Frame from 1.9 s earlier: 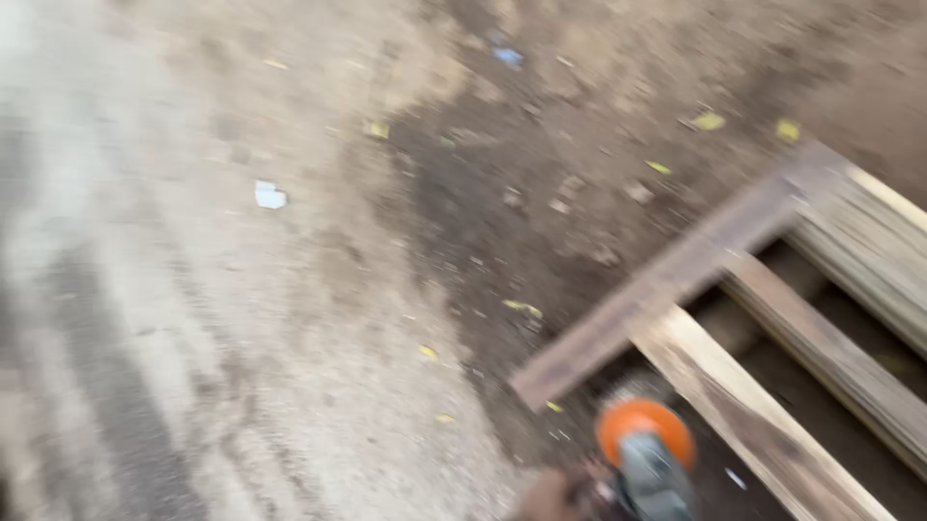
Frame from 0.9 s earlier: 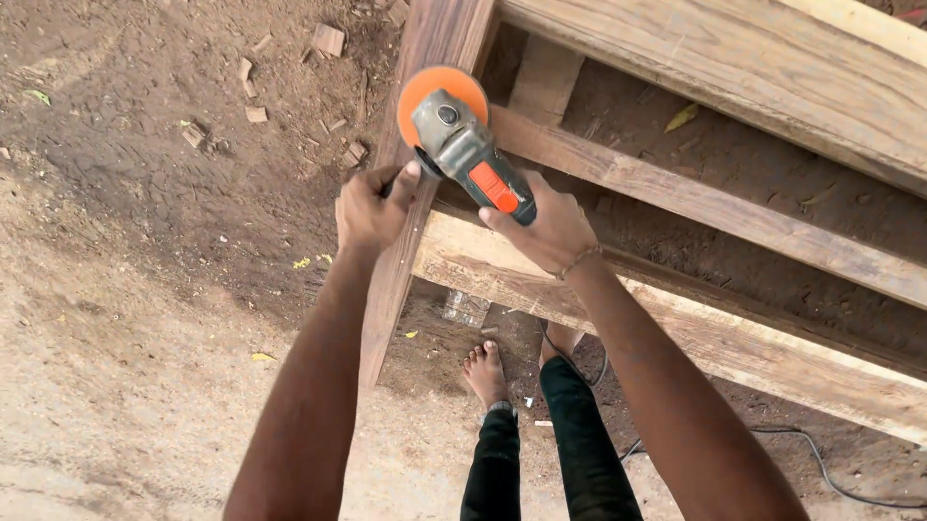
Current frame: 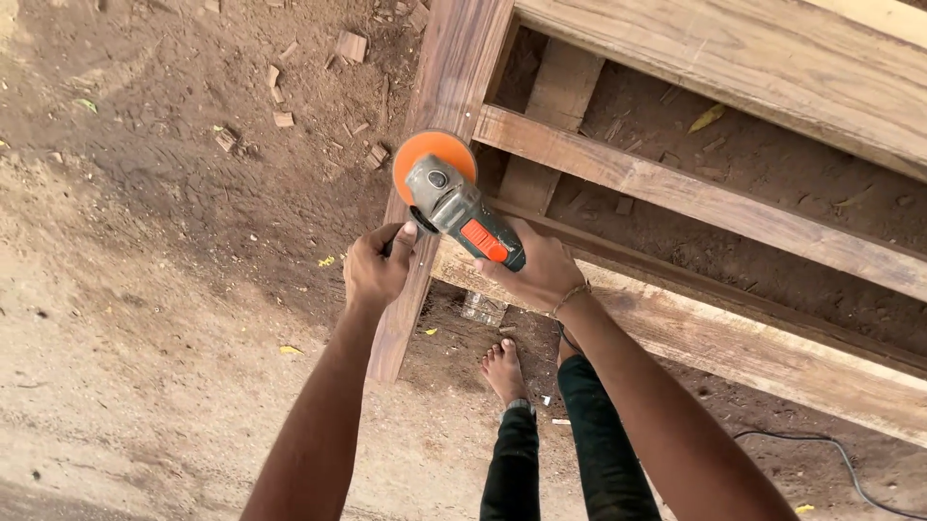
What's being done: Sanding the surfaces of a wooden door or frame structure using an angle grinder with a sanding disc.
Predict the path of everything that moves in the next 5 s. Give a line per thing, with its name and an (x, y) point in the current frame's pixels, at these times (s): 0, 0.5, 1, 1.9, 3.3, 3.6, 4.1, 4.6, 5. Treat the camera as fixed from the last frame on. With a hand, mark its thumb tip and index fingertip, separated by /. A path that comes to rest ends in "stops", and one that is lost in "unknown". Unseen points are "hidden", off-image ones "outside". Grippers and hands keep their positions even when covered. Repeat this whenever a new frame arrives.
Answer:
angle grinder with orange sanding disc: (453, 207) (457, 194) (432, 276) (442, 250) (442, 274) (413, 300) (448, 236) (445, 284) (435, 307)
left hand: (410, 221)/(407, 228) (411, 218)/(409, 219) (393, 300)/(397, 304) (401, 271)/(397, 266) (405, 296)/(402, 293) (385, 320)/(384, 311) (408, 261)/(400, 256) (406, 307)/(403, 303) (398, 331)/(397, 329)
right hand: (475, 259)/(500, 220) (478, 264)/(500, 237) (454, 338)/(478, 317) (462, 316)/(484, 290) (465, 339)/(487, 314) (446, 357)/(469, 311) (471, 307)/(490, 270) (468, 348)/(489, 320) (459, 367)/(485, 336)

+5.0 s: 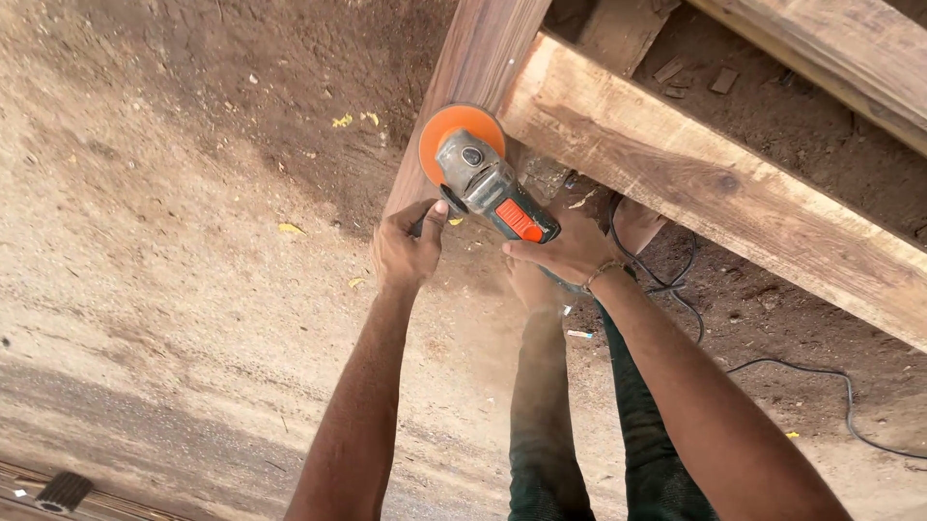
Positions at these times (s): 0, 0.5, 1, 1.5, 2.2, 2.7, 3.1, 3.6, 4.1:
angle grinder with orange sanding disc: (487, 185) (450, 182) (514, 115) (474, 198) (482, 61) (429, 200) (525, 18) (482, 158) (504, 138)
left hand: (444, 204)/(438, 208) (409, 203)/(408, 202) (463, 129)/(452, 136) (434, 217)/(434, 219) (434, 82)/(425, 92) (394, 222)/(397, 217) (463, 33)/(451, 48) (431, 181)/(424, 180) (445, 162)/(434, 155)
right hand: (507, 253)/(533, 231) (485, 245)/(501, 215) (533, 193)/(553, 173) (503, 262)/(523, 245) (510, 144)/(530, 128) (466, 257)/(488, 228) (533, 116)/(555, 94) (504, 233)/(515, 194) (514, 221)/(536, 180)

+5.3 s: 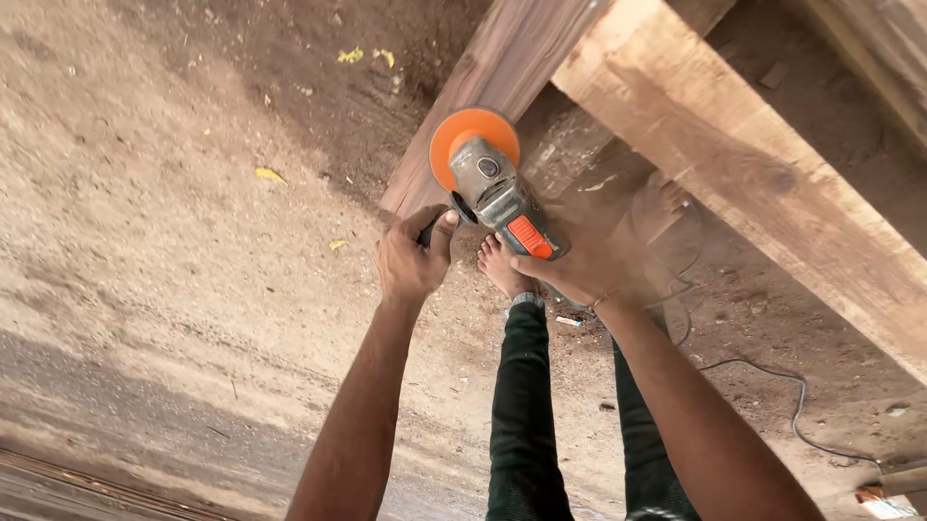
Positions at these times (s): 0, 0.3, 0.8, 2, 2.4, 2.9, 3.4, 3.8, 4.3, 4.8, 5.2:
angle grinder with orange sanding disc: (498, 198) (462, 242) (445, 278) (423, 249) (500, 276) (516, 297) (524, 262) (548, 192) (586, 166) (450, 274) (502, 200)
left hand: (455, 209)/(448, 208) (421, 258)/(419, 258) (410, 296)/(412, 295) (386, 274)/(391, 269) (460, 304)/(461, 293) (462, 330)/(473, 312) (489, 297)/(491, 282) (506, 237)/(510, 226) (526, 210)/(523, 192) (425, 297)/(427, 286) (459, 236)/(460, 230)
right hand: (515, 264)/(525, 219) (479, 304)/(489, 256) (459, 330)/(477, 294) (446, 304)/(474, 271) (526, 326)/(552, 281) (557, 338)/(585, 286) (551, 315)/(581, 259) (596, 254)/(632, 196) (616, 237)/(647, 197) (481, 321)/(502, 270) (529, 264)/(558, 221)

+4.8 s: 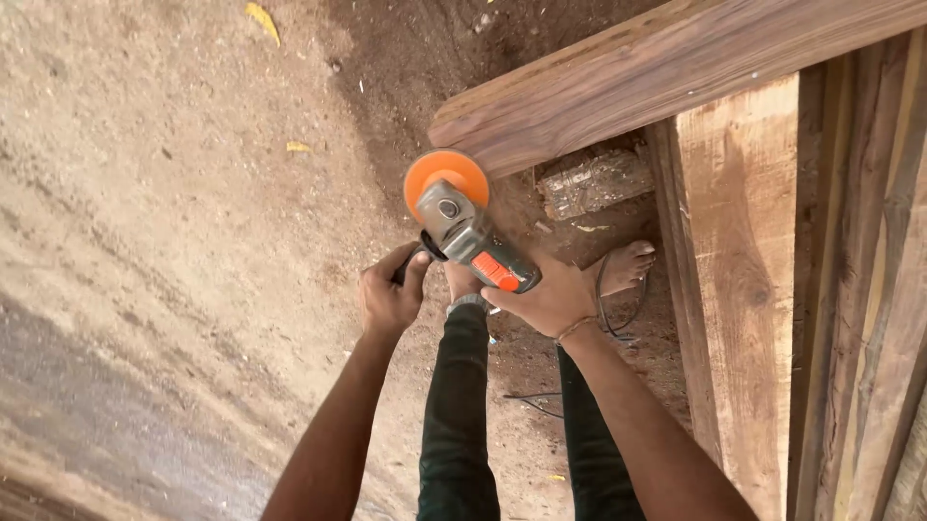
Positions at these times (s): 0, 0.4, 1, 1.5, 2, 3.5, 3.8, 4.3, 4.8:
angle grinder with orange sanding disc: (465, 234) (570, 178) (681, 221) (724, 193) (755, 184) (749, 294) (719, 337) (700, 198) (693, 230)
left hand: (430, 249)/(427, 238) (515, 197)/(503, 191) (639, 223)/(615, 214) (693, 193)/(665, 184) (716, 178)/(689, 168) (724, 286)/(693, 268) (715, 336)/(689, 319) (666, 198)/(633, 180) (664, 225)/(632, 207)
right hand: (489, 294)/(517, 250) (574, 253)/(603, 222) (657, 292)/(674, 280) (692, 267)/(705, 254) (719, 259)/(731, 242) (722, 358)/(742, 329) (680, 393)/(700, 365) (679, 278)/(705, 241) (662, 300)/(694, 265)

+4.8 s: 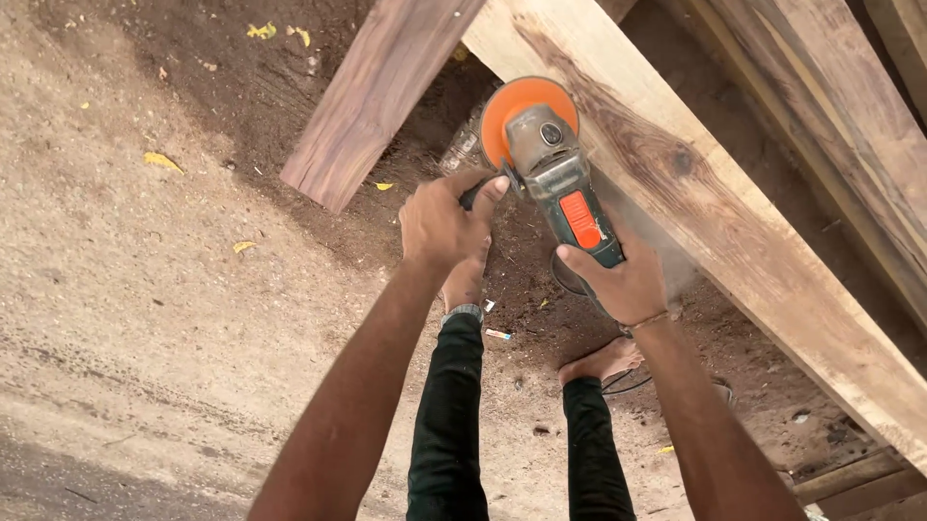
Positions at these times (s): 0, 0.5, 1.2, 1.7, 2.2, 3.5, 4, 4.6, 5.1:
angle grinder with orange sanding disc: (555, 169) (619, 225) (532, 125) (633, 247) (720, 323) (673, 238) (638, 174) (729, 239) (712, 237)
left hand: (508, 180)/(491, 176) (577, 230)/(557, 222) (484, 146)/(471, 141) (598, 245)/(571, 237) (696, 318)/(667, 309) (636, 239)/(609, 236) (593, 183)/(570, 178) (693, 238)/(666, 233) (677, 237)/(656, 229)
right hand: (560, 250)/(590, 200) (615, 298)/(643, 256) (543, 219)/(575, 166) (628, 322)/(662, 278) (702, 385)/(730, 350) (670, 320)/(702, 273) (646, 264)/(674, 213) (719, 318)/(757, 276) (698, 307)/(725, 265)

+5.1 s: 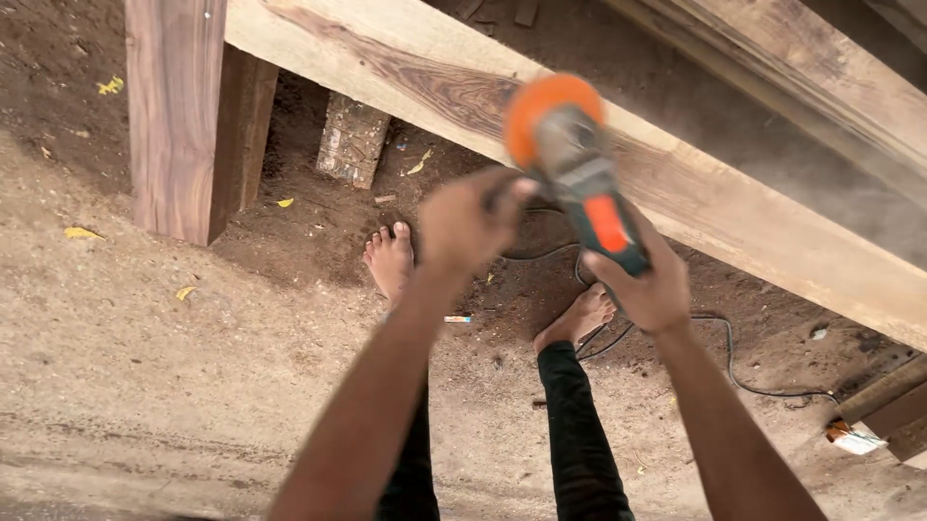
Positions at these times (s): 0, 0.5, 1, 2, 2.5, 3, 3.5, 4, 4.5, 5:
angle grinder with orange sanding disc: (582, 174) (579, 165) (714, 230) (817, 320) (509, 156) (684, 236) (792, 280) (890, 333) (800, 281) (683, 232)
left hand: (531, 186)/(522, 181) (529, 178)/(519, 174) (676, 235)/(655, 232) (802, 297)/(760, 295) (472, 179)/(454, 179) (639, 238)/(619, 231) (764, 284)/(732, 280) (879, 324)/(846, 317) (812, 279)/(778, 263) (673, 222)/(638, 203)
right hand: (588, 254)/(620, 199) (599, 252)/(631, 193) (714, 307)/(751, 262) (768, 362)/(776, 347) (557, 243)/(579, 178) (691, 306)/(720, 257) (791, 352)/(820, 308) (851, 392)/(876, 362) (757, 331)/(766, 307) (657, 296)/(670, 257)

